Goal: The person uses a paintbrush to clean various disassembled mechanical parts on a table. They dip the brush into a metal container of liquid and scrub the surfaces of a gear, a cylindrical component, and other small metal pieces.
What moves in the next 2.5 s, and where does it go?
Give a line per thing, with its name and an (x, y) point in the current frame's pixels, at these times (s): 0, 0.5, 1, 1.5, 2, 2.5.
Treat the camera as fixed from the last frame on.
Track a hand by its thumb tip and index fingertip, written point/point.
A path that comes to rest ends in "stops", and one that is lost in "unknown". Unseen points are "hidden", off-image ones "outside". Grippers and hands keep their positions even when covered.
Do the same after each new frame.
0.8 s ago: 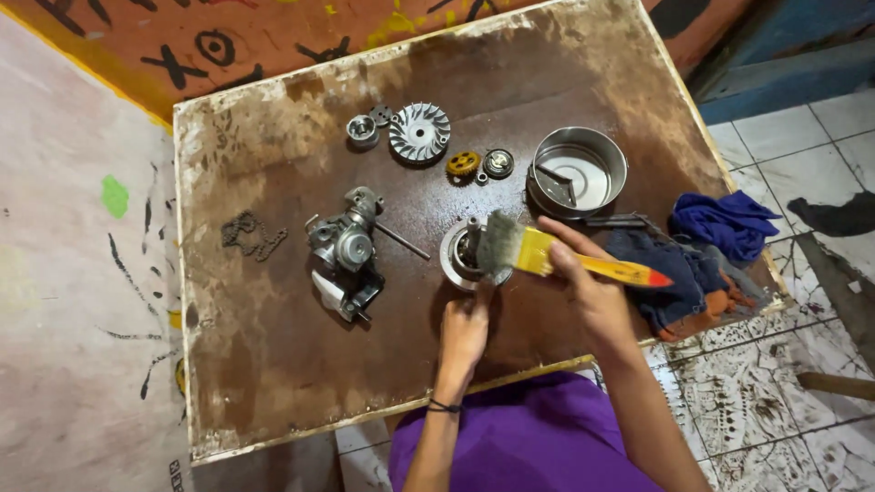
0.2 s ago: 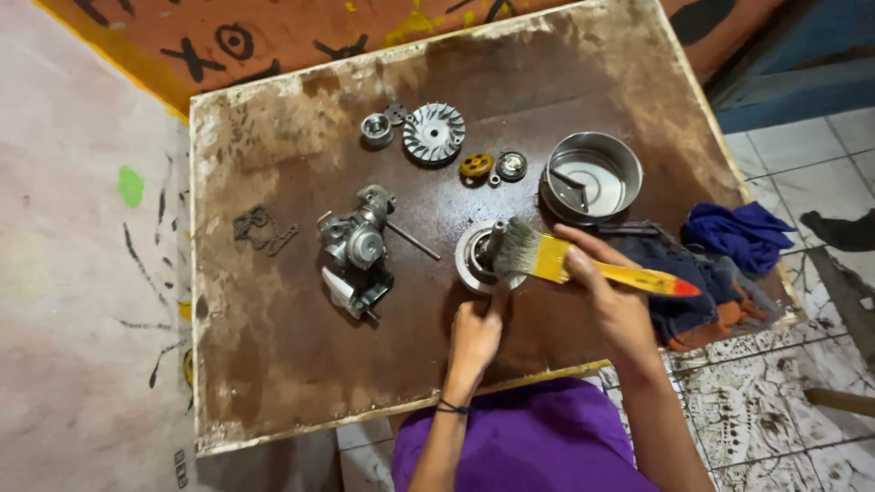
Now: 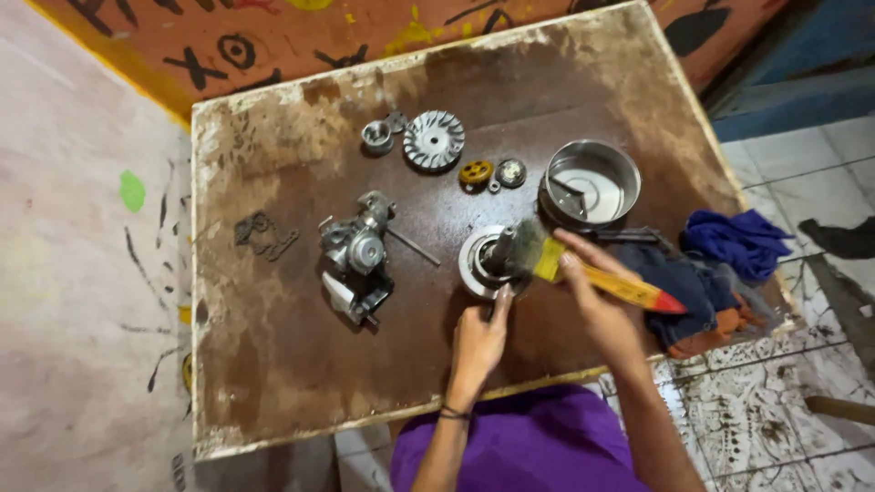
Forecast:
left hand: (502, 292)/(497, 306) (479, 290)/(478, 337) (495, 290)/(481, 337) (491, 288)/(478, 336) (497, 292)/(483, 336) (500, 294)/(487, 336)

